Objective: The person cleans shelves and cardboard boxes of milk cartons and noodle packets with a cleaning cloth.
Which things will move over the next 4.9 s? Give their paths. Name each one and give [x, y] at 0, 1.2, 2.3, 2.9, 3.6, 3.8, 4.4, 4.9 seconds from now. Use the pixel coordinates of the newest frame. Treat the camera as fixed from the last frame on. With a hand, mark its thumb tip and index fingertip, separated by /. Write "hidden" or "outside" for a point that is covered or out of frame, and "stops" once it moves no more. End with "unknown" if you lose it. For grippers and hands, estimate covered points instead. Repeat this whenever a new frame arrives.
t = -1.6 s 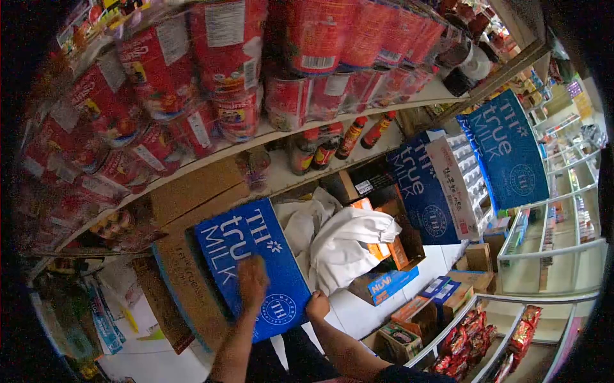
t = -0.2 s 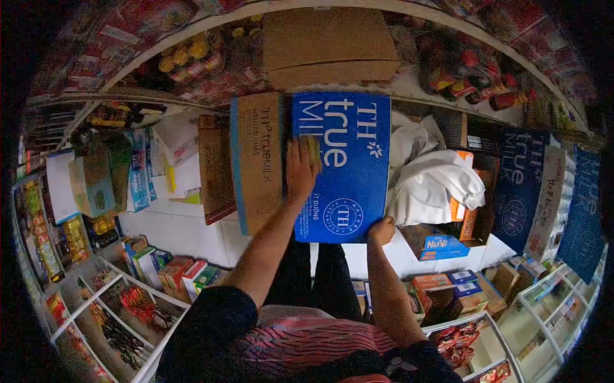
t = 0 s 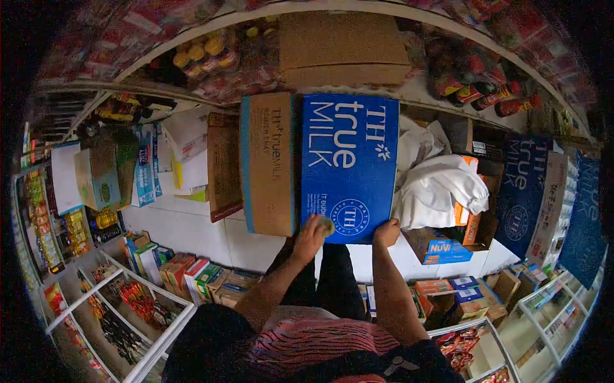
olive-green cleaning cloth: [325, 227] [259, 108] [247, 185] hidden hidden hidden hidden [262, 240]
left hand: [322, 232]/[321, 218] [264, 231]/[248, 221] [259, 197]/[267, 194] [261, 197]/[270, 200] [258, 115]/[262, 112] [271, 200]/[270, 188] [252, 172]/[238, 156] [258, 215]/[274, 209]
right hand: [396, 218]/[390, 221] [261, 116]/[262, 104] [246, 210]/[257, 202] [270, 205]/[286, 195] [273, 207]/[288, 196] [272, 207]/[291, 197] [277, 214]/[291, 199] [249, 226]/[260, 210]

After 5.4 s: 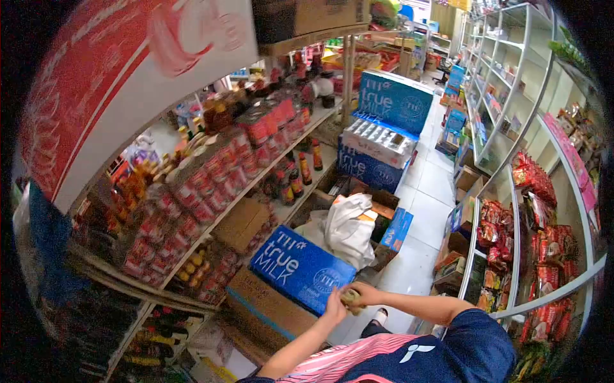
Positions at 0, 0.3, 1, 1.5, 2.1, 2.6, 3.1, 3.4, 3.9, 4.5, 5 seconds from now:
olive-green cleaning cloth: [352, 301] [404, 258] [460, 213] [454, 143] [460, 118] [448, 92] [415, 80] [390, 74] [365, 68] [401, 79] [434, 88]
left hand: [334, 286]/[347, 285] [405, 276]/[403, 279] [463, 213]/[459, 213] [444, 124]/[443, 127] [445, 123]/[445, 124] [433, 90]/[432, 89] [433, 94]/[433, 91] [433, 93]/[432, 88] [428, 94]/[422, 91] [430, 92]/[422, 90] [429, 91]/[414, 89]
right hand: [348, 302]/[345, 286] [404, 255]/[401, 247] [460, 220]/[460, 209] [457, 159]/[454, 159] [460, 112]/[458, 110] [449, 92]/[447, 87] [417, 82]/[417, 79] [391, 74]/[390, 73] [366, 68]/[365, 68] [404, 79]/[399, 79] [437, 91]/[435, 89]

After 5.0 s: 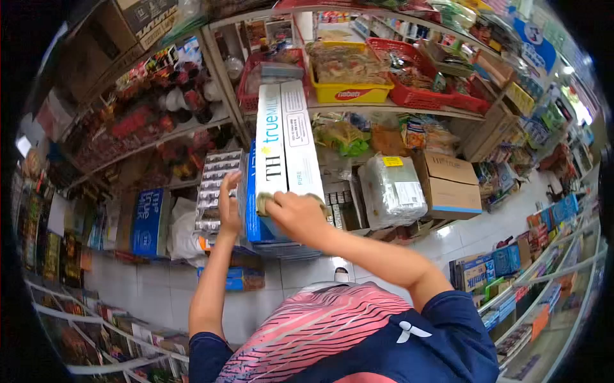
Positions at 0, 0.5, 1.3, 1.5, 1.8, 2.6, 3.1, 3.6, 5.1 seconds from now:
olive-green cleaning cloth: [269, 203] [305, 244] [340, 209] [328, 189] [319, 206] [314, 147] [311, 120] hidden [230, 178]
teal and white TH true Milk box: [286, 148] [286, 148] [286, 148] [285, 157] [280, 160] [283, 157] [286, 153] [281, 151] [255, 147]
left hand: [232, 198]/[231, 171] [293, 165]/[287, 144] [293, 165]/[288, 143] [294, 165]/[289, 143] [292, 164]/[290, 143] [289, 161]/[285, 146] [289, 162]/[286, 146] [290, 160]/[285, 145] [229, 185]/[224, 171]
right hand: [278, 216]/[275, 209] [307, 251]/[303, 246] [340, 205]/[342, 201] [328, 188]/[338, 174] [321, 200]/[323, 186] [307, 143]/[307, 139] [305, 122]/[313, 115] [309, 142]/[309, 129] [240, 184]/[239, 160]

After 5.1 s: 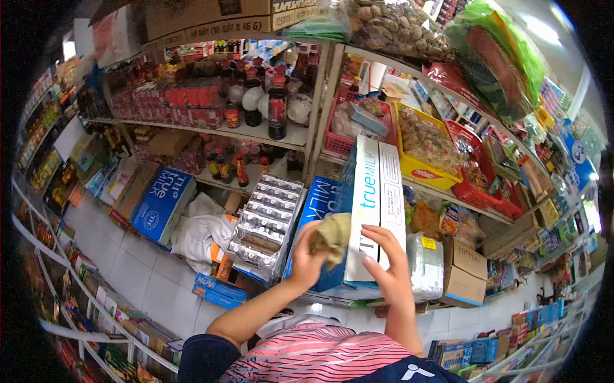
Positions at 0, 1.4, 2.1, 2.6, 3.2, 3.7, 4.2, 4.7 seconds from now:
olive-green cleaning cloth: [331, 237] [342, 180] [337, 180] [329, 175] [326, 218] [376, 267] [431, 320] [479, 354]
left hand: [329, 246]/[324, 226] [340, 183]/[340, 176] [338, 181]/[340, 176] [331, 177]/[330, 175] [327, 220]/[330, 221] [314, 291]/[317, 283] [427, 322]/[430, 316] [484, 350]/[484, 347]
right hand: [363, 261]/[366, 234] [343, 247]/[348, 235] [343, 247]/[348, 234] [346, 245]/[352, 234] [345, 250]/[352, 239] [350, 280]/[351, 269] [431, 327]/[439, 313] [475, 357]/[481, 352]

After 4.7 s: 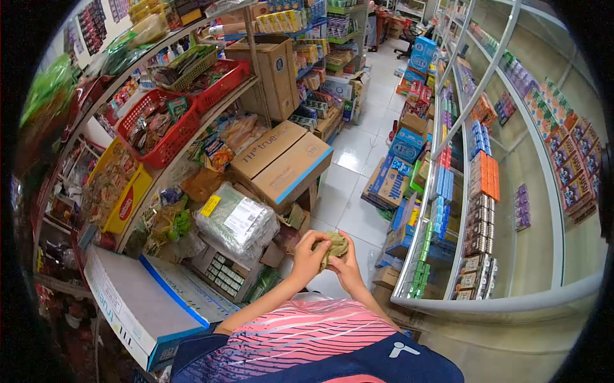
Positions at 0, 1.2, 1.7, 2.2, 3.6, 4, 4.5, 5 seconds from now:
olive-green cleaning cloth: [332, 248] [323, 116] [309, 39] [276, 34] [247, 43] [268, 43] [263, 47] [248, 50]
left hand: [327, 242]/[325, 240] [295, 113]/[296, 112] [290, 33]/[287, 27] [283, 45]/[278, 41] [282, 46]/[278, 42] [282, 50]/[280, 43] [283, 55]/[283, 47] [284, 54]/[283, 49]
right hand: [330, 258]/[341, 233] [326, 113]/[327, 106] [318, 39]/[310, 31] [275, 38]/[270, 37] [251, 42]/[247, 42] [272, 43]/[268, 41] [268, 45]/[260, 43] [248, 48]/[239, 46]

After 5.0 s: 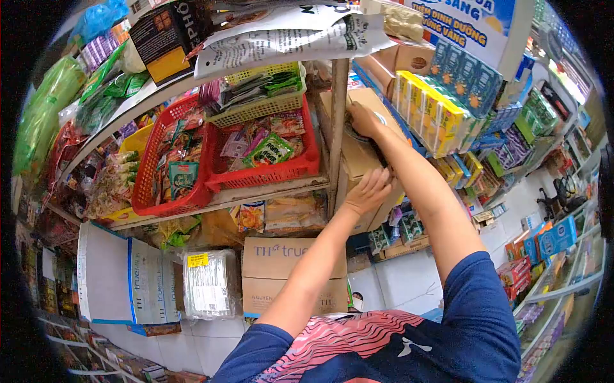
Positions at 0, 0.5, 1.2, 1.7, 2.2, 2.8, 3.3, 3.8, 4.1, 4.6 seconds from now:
olive-green cleaning cloth: [351, 123] hidden hidden [360, 165] [362, 200] [353, 224] [364, 239] [382, 153] [408, 147] [377, 106]
left hand: [386, 188]/[391, 180] [384, 192]/[387, 175] [383, 187]/[379, 181] [395, 149]/[390, 135] [389, 147]/[380, 126] [389, 147]/[380, 128] [387, 145]/[379, 130] [372, 137]/[370, 132] [371, 139]/[367, 125] [376, 134]/[366, 116]
right hand: [354, 119]/[342, 106] [331, 94]/[325, 85] [348, 133]/[341, 123] [374, 174]/[362, 157] [361, 216]/[357, 214] [360, 236]/[352, 235] [373, 242]/[365, 240] [388, 154]/[384, 144] [379, 134]/[380, 133] [355, 93]/[356, 95]

